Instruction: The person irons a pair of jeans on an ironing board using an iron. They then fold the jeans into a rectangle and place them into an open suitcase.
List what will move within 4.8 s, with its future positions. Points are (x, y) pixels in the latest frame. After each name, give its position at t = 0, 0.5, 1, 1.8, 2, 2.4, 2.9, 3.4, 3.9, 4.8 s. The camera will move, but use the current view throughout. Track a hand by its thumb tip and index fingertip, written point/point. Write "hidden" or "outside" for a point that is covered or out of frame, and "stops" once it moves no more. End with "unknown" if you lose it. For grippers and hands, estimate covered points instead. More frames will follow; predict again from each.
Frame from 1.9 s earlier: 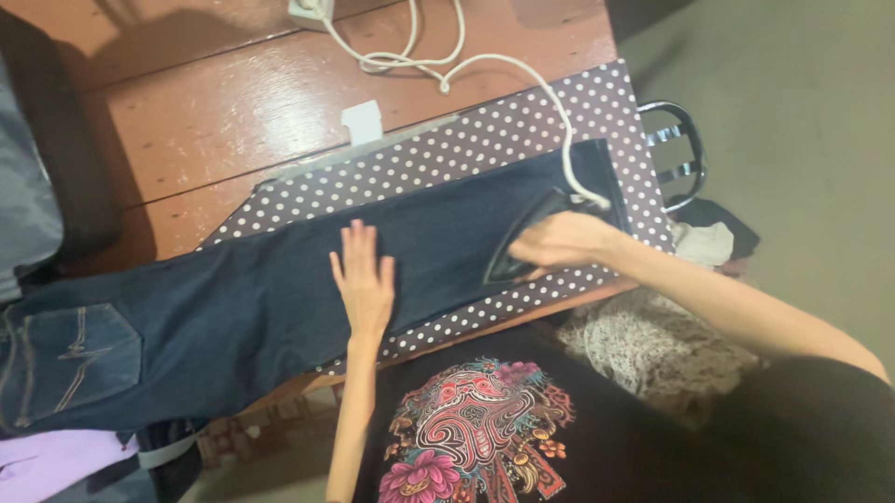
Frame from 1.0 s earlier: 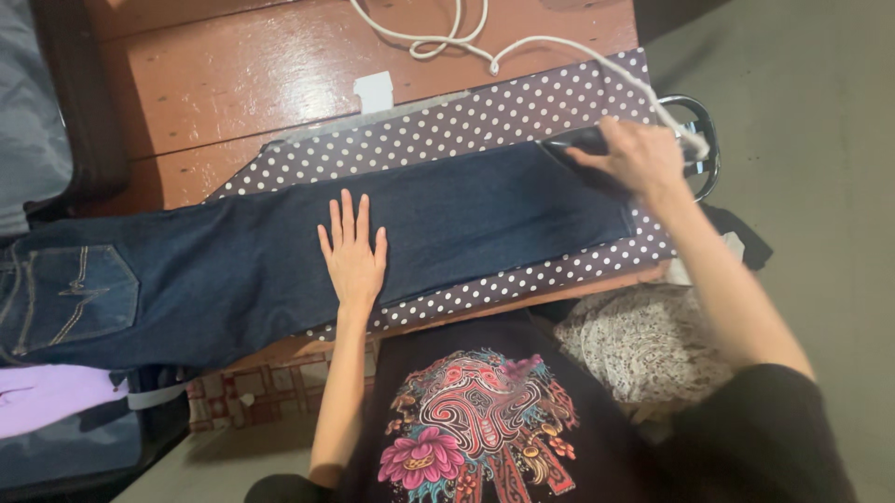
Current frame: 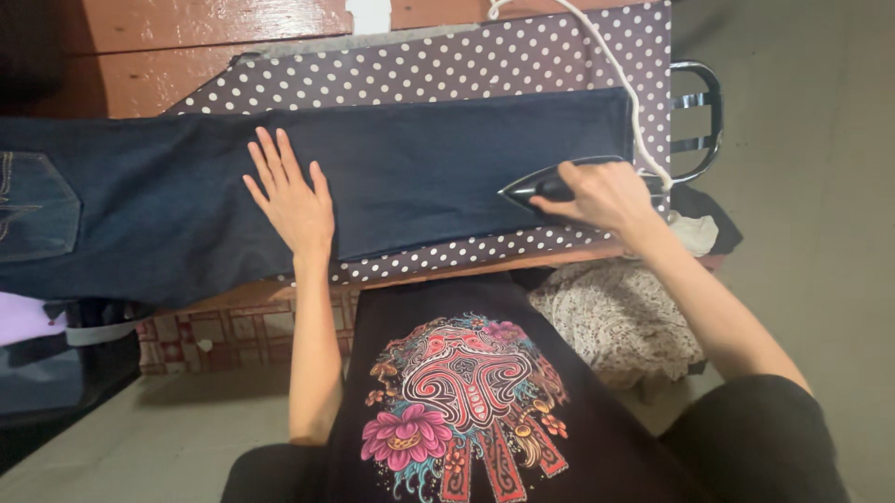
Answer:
black iron with white cord: (571, 187) (521, 217) (438, 214) (387, 224) (378, 220) (466, 185) (424, 120) (444, 101) (418, 132) (407, 188)
dark blue jeans: (273, 196) (273, 196) (224, 201) (243, 199) (239, 193) (268, 189) stops
left hand: (314, 164)/(277, 130) (300, 171)/(269, 136) (282, 248)/(244, 246) (266, 262)/(259, 260) (251, 267)/(234, 262) (415, 249)/(417, 234) (417, 249)/(418, 234) (419, 243)/(418, 229) (415, 243)/(412, 227) (312, 243)/(297, 230)
right hand: (533, 202)/(577, 187) (486, 237)/(525, 226) (402, 241)/(441, 225) (351, 257)/(376, 232) (347, 244)/(364, 218) (437, 202)/(466, 177) (395, 149)/(413, 120) (407, 126)/(436, 96) (379, 157)/(405, 127) (375, 208)/(402, 181)

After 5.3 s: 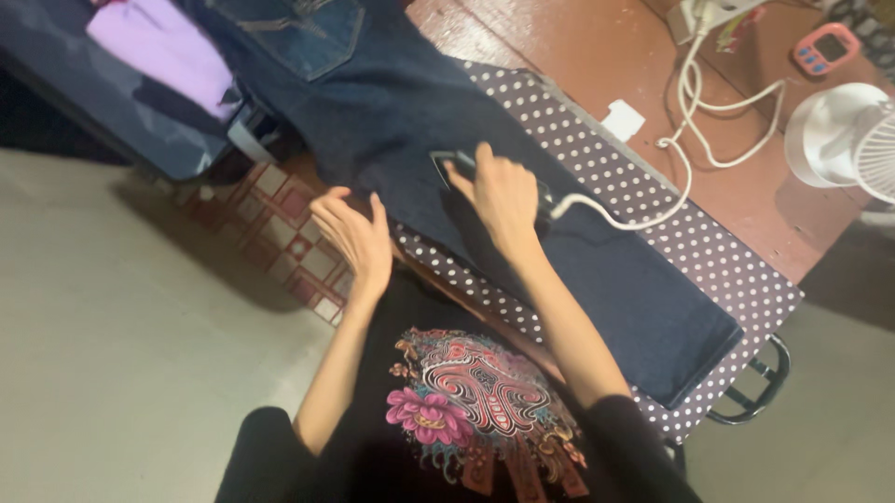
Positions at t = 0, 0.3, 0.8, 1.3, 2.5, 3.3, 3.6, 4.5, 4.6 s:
black iron with white cord: (489, 184) (464, 245) (390, 201) (476, 249) (541, 116) (708, 301) (635, 279) (679, 347) (679, 347)
dark blue jeans: (441, 154) (436, 150) (428, 145) (456, 175) (456, 175) (456, 175) (466, 175) (490, 198) (523, 218)
left hand: (375, 200)/(346, 192) (338, 168)/(329, 176) (337, 177)/(322, 182) (338, 205)/(336, 189) (454, 256)/(442, 211) (436, 226)/(417, 239) (391, 192)/(351, 166) (338, 110)/(287, 123) (370, 142)/(323, 138)
right hand: (445, 163)/(484, 167) (439, 231)/(481, 225) (372, 198)/(410, 187) (459, 252)/(496, 243) (478, 100)/(515, 106) (603, 260)/(637, 283) (482, 247)/(516, 236) (688, 339)/(708, 359) (720, 362)/(738, 380)

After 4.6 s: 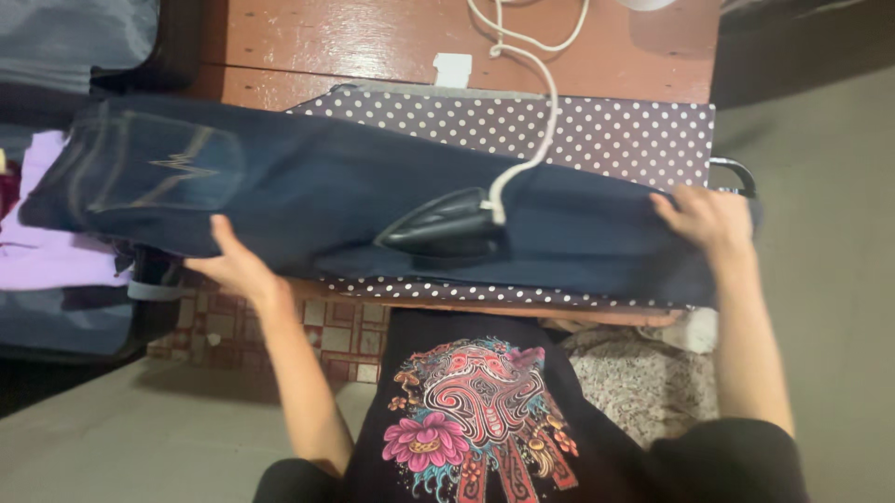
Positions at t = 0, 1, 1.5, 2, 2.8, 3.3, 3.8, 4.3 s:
black iron with white cord: (445, 226) (524, 232) (425, 260) (437, 254) (427, 171) (425, 205) (421, 174) (424, 189)
dark blue jeans: (371, 198) (425, 206) stops
left hand: (220, 223)/(193, 244) (367, 269)/(380, 234) (372, 269)/(379, 238) (385, 291)/(377, 242) (424, 301)/(434, 276) (428, 300)/(434, 277) (395, 244)/(384, 219) (334, 210)/(291, 176)
right hand: (655, 199)/(683, 203) (540, 234)/(584, 235) (415, 270)/(449, 267) (455, 258)/(490, 267) (420, 155)/(458, 160) (427, 219)/(462, 219) (414, 184)/(446, 170) (441, 195)/(475, 179)

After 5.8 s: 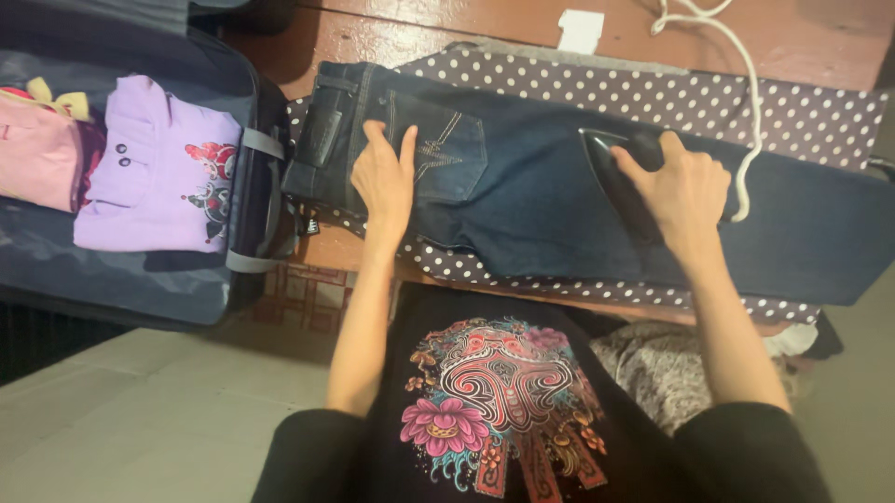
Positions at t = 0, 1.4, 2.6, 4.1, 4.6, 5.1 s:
black iron with white cord: (643, 172) (440, 40) (476, 120) (524, 162) (513, 159) outside
left hand: (411, 127)/(382, 126) (397, 150)/(377, 135) (437, 183)/(402, 187) (404, 168)/(382, 154) (415, 192)/(385, 165) (477, 202)/(468, 167)
right hand: (607, 156)/(660, 171) (411, 64)/(449, 37) (463, 164)/(498, 134) (516, 185)/(559, 165) (505, 194)/(535, 162) outside

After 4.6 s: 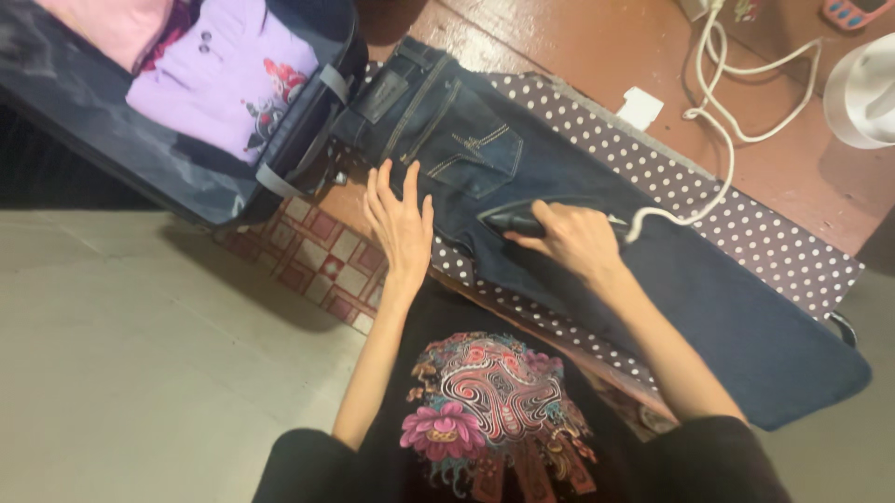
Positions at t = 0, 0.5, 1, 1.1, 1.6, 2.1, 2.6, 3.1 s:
black iron with white cord: (545, 224) outside (666, 28) (647, 64) stops
left hand: (429, 200)/(413, 164) (480, 233)/(486, 199) (485, 231)/(486, 196) (489, 244)/(490, 207) (488, 255)/(489, 244) (496, 240)/(494, 231) (497, 267)/(509, 246) (446, 219)/(472, 192)
right hand: (511, 237)/(548, 221) (705, 2)/outside (637, 64)/(656, 53) (626, 98)/(658, 81) (661, 253)/(687, 247) (680, 228)/(692, 228) (616, 320)/(642, 298) (774, 362)/(783, 338)

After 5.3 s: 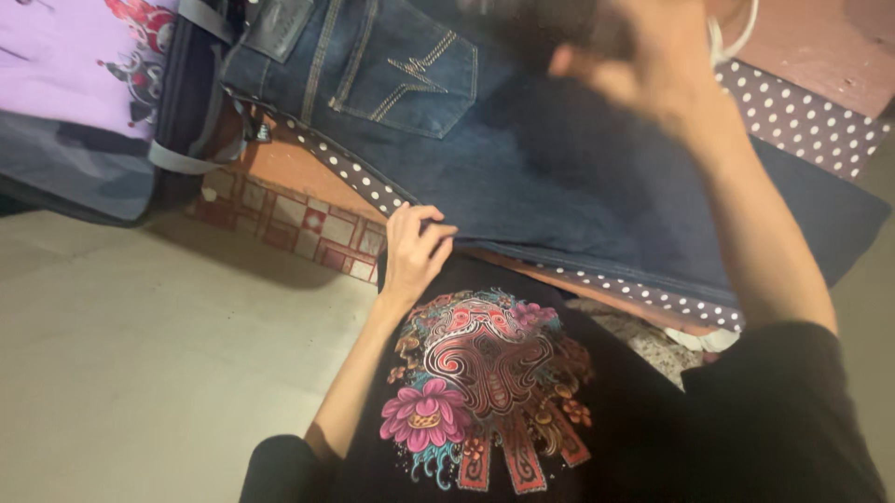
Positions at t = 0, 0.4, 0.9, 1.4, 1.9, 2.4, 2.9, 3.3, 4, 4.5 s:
black iron with white cord: (573, 35) (601, 244) (487, 212) (494, 244) (390, 176) (339, 155) (323, 145) (434, 179) outside outside
dark blue jeans: (580, 168) (576, 166) (565, 165) (556, 162) (555, 169) (548, 169) (546, 173) (563, 171) stops
left hand: (449, 241)/(449, 230) (438, 238)/(438, 232) (429, 233)/(421, 223) (431, 223)/(404, 209) (434, 223)/(413, 219) (433, 223)/(414, 221) (434, 224)/(414, 226) (378, 214)/(364, 192) (392, 144)/(351, 95) (390, 146)/(348, 96)
right hand: (557, 110)/(600, 78) (571, 277)/(613, 259) (459, 221)/(501, 208) (486, 248)/(525, 229) (396, 185)/(433, 163) (350, 171)/(387, 147) (346, 164)/(380, 137) (440, 186)/(477, 157) (409, 4)/outside (441, 47)/(495, 21)

